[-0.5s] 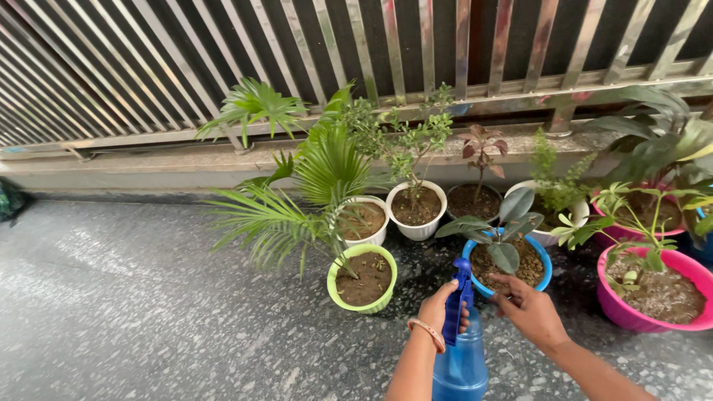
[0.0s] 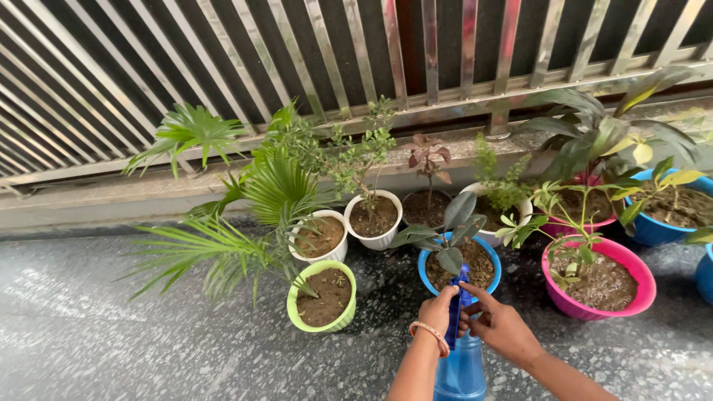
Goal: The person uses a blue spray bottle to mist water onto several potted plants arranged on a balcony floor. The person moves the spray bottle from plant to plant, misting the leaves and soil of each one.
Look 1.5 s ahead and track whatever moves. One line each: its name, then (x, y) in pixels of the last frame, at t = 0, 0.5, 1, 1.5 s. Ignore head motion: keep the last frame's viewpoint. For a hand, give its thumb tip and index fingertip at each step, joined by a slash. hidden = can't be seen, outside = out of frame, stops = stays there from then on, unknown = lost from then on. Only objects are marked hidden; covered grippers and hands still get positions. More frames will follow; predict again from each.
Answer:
blue spray bottle: (459, 350) (466, 353) (467, 354) (570, 394)
left hand: (453, 288)/(462, 307) (453, 301)/(461, 317) (456, 292)/(463, 314) (566, 293)/(579, 322)
right hand: (472, 324)/(464, 284) (475, 338)/(464, 291) (473, 330)/(458, 284) (600, 355)/(579, 293)

